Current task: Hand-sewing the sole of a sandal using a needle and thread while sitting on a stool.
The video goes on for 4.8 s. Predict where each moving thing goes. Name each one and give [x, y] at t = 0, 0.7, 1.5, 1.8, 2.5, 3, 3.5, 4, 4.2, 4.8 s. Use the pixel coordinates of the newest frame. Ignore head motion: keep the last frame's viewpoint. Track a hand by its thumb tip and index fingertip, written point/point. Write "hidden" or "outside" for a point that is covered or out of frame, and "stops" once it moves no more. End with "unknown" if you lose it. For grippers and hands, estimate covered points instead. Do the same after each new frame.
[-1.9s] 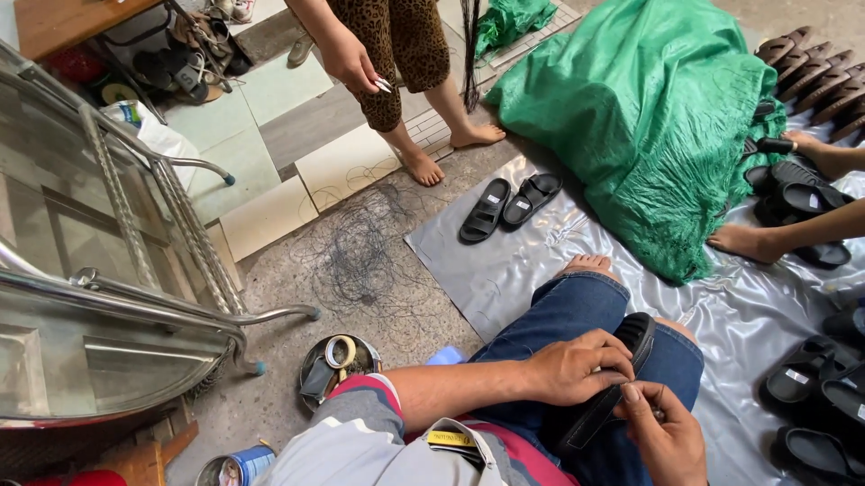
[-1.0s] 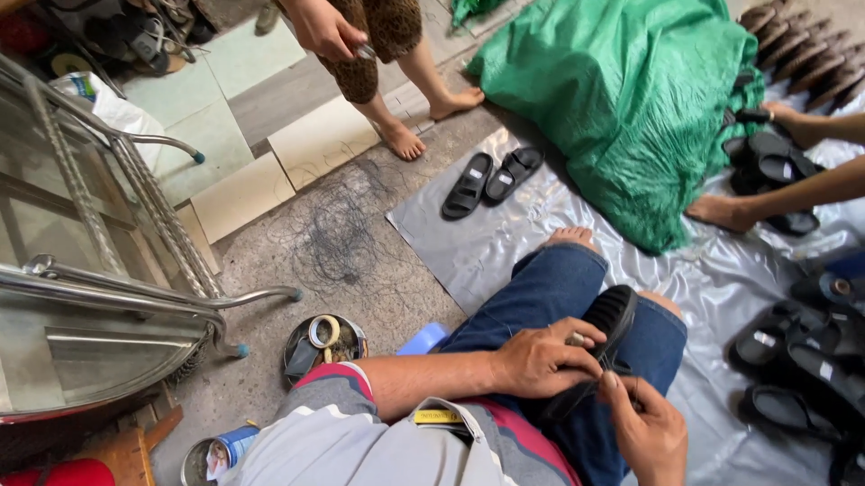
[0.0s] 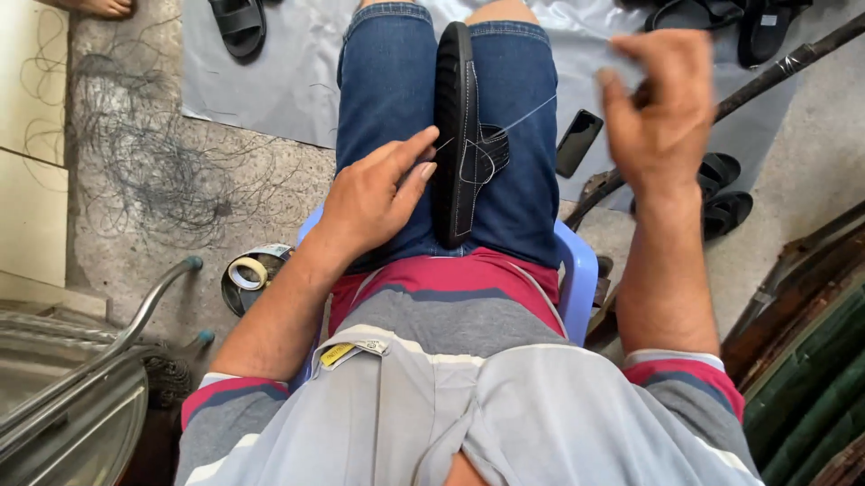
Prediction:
sewing awl needle: [643, 92] [520, 133] [519, 147] [493, 128] [470, 139] [469, 132] [457, 128] [450, 125] [448, 128] [447, 132]
sewing thread: [503, 132] [465, 140] [466, 142] [407, 146] [437, 140] [436, 143] [434, 146] [432, 149] [434, 147] [439, 140]
left hand: [428, 171]/[435, 131] [461, 179]/[453, 116] [406, 158]/[420, 125] [353, 118]/[338, 92] [451, 154]/[447, 89] [463, 154]/[458, 89] [470, 154]/[462, 90] [386, 176]/[393, 174] [399, 164]/[407, 163] [424, 158]/[437, 123]
right hand: [611, 68]/[619, 43] [477, 130]/[479, 122] [496, 155]/[493, 146] [530, 148]/[497, 117] [508, 140]/[472, 123] [500, 139]/[474, 123] [481, 126]/[478, 126] [496, 140]/[458, 117] [489, 145]/[460, 117] [486, 142]/[459, 115]

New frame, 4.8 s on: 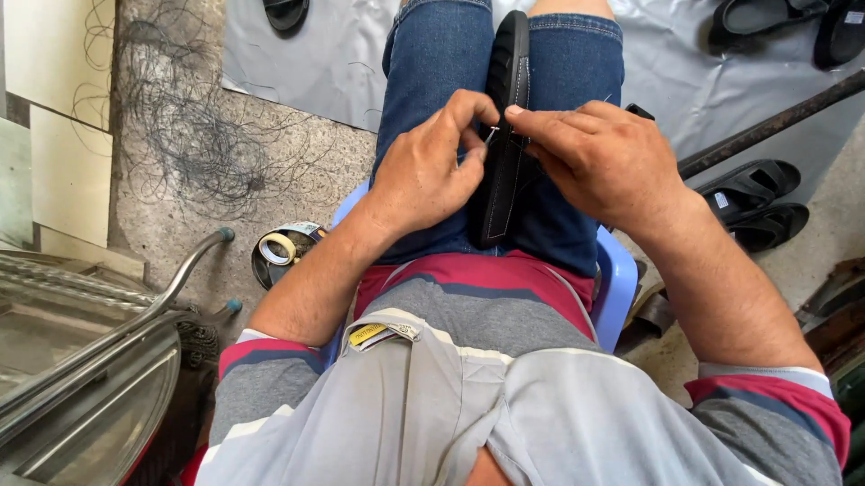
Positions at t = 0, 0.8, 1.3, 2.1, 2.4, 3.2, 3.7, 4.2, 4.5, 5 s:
black sandal with white stitching: [503, 132] [509, 145] [501, 129] [495, 163] [496, 150] [500, 150] [495, 153] [503, 127] stops
sewing awl needle: [497, 130] [607, 155] [537, 142] [547, 134] [551, 131] [552, 112] [538, 120] [522, 128] [519, 128] [515, 128]
sewing thread: [489, 138] [559, 125] [504, 138] [543, 117] [506, 142] [473, 149] [477, 140] [481, 132] [485, 131] hidden
left hand: [471, 157]/[488, 120] [523, 130]/[528, 118] [491, 170]/[497, 158] [469, 171]/[476, 153] [467, 146]/[479, 97] [430, 128]/[465, 105] [477, 146]/[496, 108] [439, 120]/[446, 71] [494, 155]/[499, 83] [492, 150]/[495, 82]
right hand: [538, 142]/[513, 112] [584, 185]/[573, 104] [529, 137]/[530, 132] outside [538, 141]/[536, 125] [531, 114]/[530, 107] [531, 129]/[528, 117] [565, 148]/[531, 121] [563, 135]/[525, 114] [559, 134]/[520, 113]

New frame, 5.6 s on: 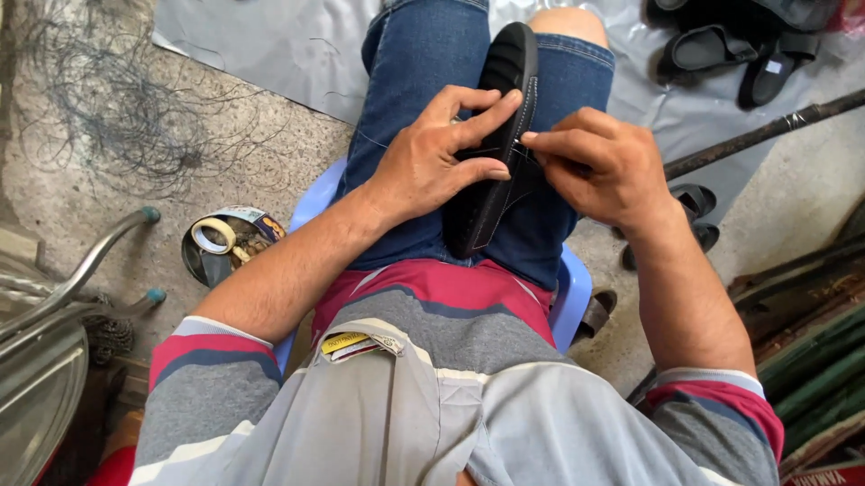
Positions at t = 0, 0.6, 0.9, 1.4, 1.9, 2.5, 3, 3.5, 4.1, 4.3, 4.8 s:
black sandal with white stitching: [497, 143] [493, 143] [493, 142] [497, 143] [502, 151] [485, 179] [486, 182] [482, 197] [494, 168] [508, 159] [518, 148]
sewing awl needle: [522, 146] [526, 144] [499, 137] [497, 133] hidden hidden hidden hidden hidden [763, 100] [541, 149]
sewing thread: hidden [485, 149] [465, 170] [493, 143] [561, 173] hidden hidden hidden hidden hidden [507, 153]
left hand: [507, 173]/[514, 103] [496, 171]/[497, 89] [420, 197]/[425, 201] [482, 157]/[483, 113] [512, 170]/[527, 101] [510, 149]/[515, 135] [491, 157]/[498, 148] [496, 163]/[502, 154] [486, 178]/[494, 177] [472, 171]/[479, 133] [464, 183]/[495, 186]
right hand: [544, 150]/[527, 138] [532, 147]/[531, 137] [540, 153]/[523, 144] [539, 149]/[521, 127] [621, 157]/[592, 102] [531, 144]/[525, 130] [519, 154]/[510, 162] [516, 161]/[521, 181] [523, 170]/[517, 164] [731, 71]/[743, 66] [523, 138]/[528, 131]

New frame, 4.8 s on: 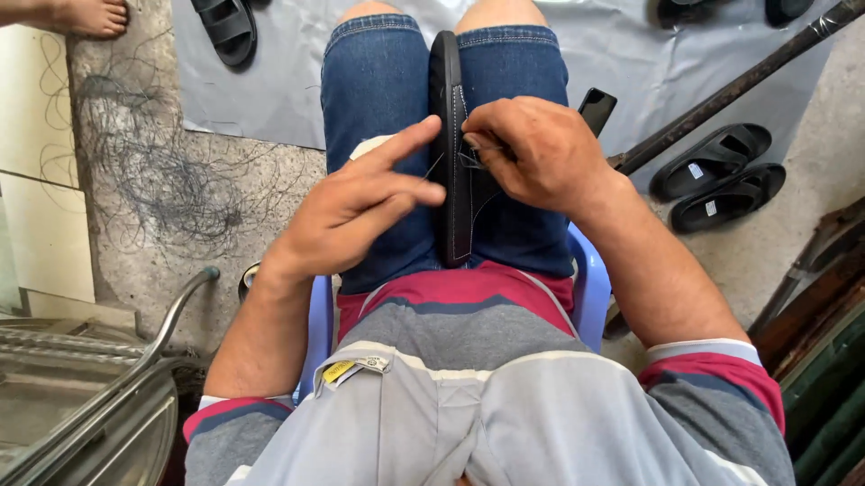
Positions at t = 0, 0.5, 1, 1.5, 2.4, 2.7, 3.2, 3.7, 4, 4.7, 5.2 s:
black sandal with white stitching: [453, 151] [448, 146] [440, 154] [441, 151] [430, 151] [434, 151] [433, 151] [438, 158] [438, 160] [436, 154] [439, 148]
sewing awl needle: [492, 143] [500, 140] [459, 144] [457, 142] [441, 133] [439, 134] [544, 102] [528, 148] [484, 161] [502, 129] [471, 83]
sewing thread: [451, 157] [439, 151] [426, 147] [422, 156] [416, 170] [443, 153] [495, 119] [466, 145] [462, 162] [412, 148] [396, 136]
left hand: [408, 196]/[440, 192] [427, 161]/[436, 116] [404, 162]/[408, 111] [439, 168]/[432, 103] [379, 205]/[386, 196] [429, 178]/[441, 165] [421, 150]/[453, 97] [440, 136]/[448, 129] [439, 184]/[442, 177] [379, 155]/[408, 125] [242, 55]/[281, 81]
right hand: [472, 137]/[474, 129] [469, 132]/[473, 123] [501, 148]/[460, 135] [502, 141]/[457, 129] [484, 147]/[467, 136] [485, 149]/[459, 129] [609, 134]/[551, 89] [486, 148]/[479, 145] [473, 169]/[481, 159] [467, 126]/[465, 118] [511, 132]/[479, 83]

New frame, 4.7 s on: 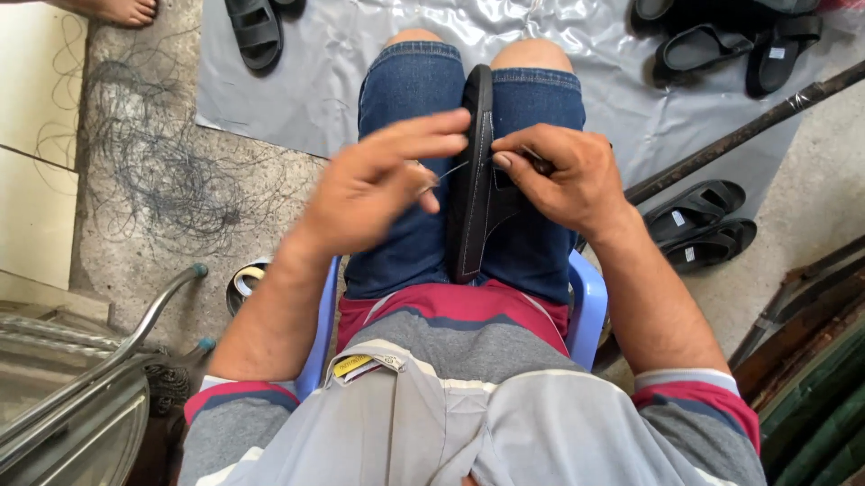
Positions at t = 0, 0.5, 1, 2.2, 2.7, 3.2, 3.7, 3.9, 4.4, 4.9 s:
sewing awl needle: [532, 161] [514, 118] [490, 163] [493, 153] [485, 154] [527, 154] [527, 155] [527, 155] [526, 156] [533, 146]
sewing thread: [454, 167] [437, 157] [373, 172] [461, 181] [473, 169] [527, 173] [496, 173] [485, 172] [460, 161] hidden
left hand: [430, 170]/[460, 146] [310, 69]/[333, 96] [476, 190]/[466, 162] [418, 209]/[425, 202] [465, 180]/[482, 143] [505, 172]/[509, 148] [483, 193]/[485, 180] [470, 202]/[472, 190] [432, 184]/[442, 172] [457, 185]/[469, 143]
right hand: [500, 155]/[500, 148] [545, 163]/[520, 118] [537, 168]/[494, 152] [526, 164]/[512, 153] [523, 175]/[503, 153] [598, 184]/[547, 138] [516, 148]/[545, 159] [504, 180]/[508, 179] [510, 164]/[505, 149] [507, 151]/[504, 148]

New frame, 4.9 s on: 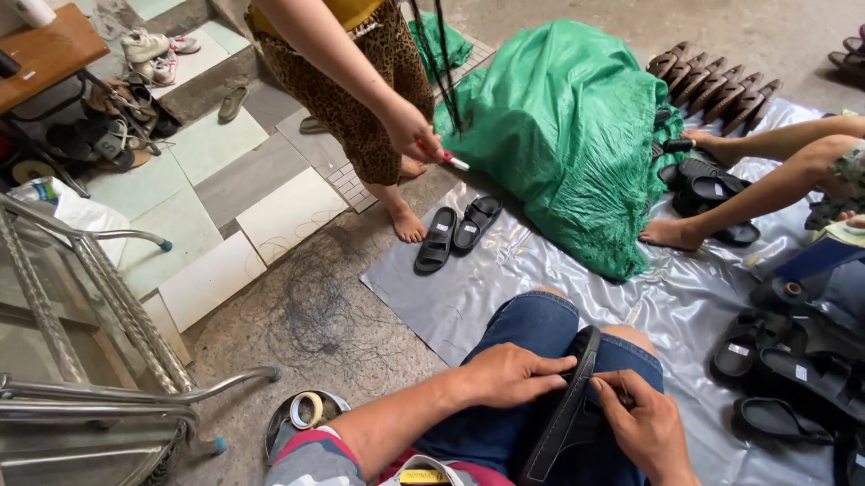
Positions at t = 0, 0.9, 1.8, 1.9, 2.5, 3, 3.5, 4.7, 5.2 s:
black sandal with white stitching: [562, 408] [563, 405] [569, 391] stops
sewing awl needle: [619, 393] [599, 420] [662, 452] [663, 454] [656, 442] [665, 467] outside [593, 377] [596, 381]
sewing thread: hidden hidden [575, 389] [576, 389] [583, 385] [589, 374] [610, 393] hidden hidden
red thread snips: [450, 159] [450, 159] hidden hidden hidden [579, 307] [594, 462] [582, 460] [582, 460]
left hand: [561, 382]/[575, 363] [548, 429]/[555, 380] [437, 134]/[420, 134] [440, 124]/[418, 126] [439, 123]/[439, 114] [541, 342]/[549, 336] [565, 398]/[578, 379] [576, 382]/[599, 341] [584, 387]/[600, 344]
right hand: [598, 386]/[595, 385] [576, 407]/[577, 410] [634, 434]/[630, 430] [636, 434]/[632, 431] [632, 432]/[628, 426] [631, 442]/[649, 415] [598, 475]/[603, 454] [626, 403]/[600, 372] [620, 398]/[600, 375]

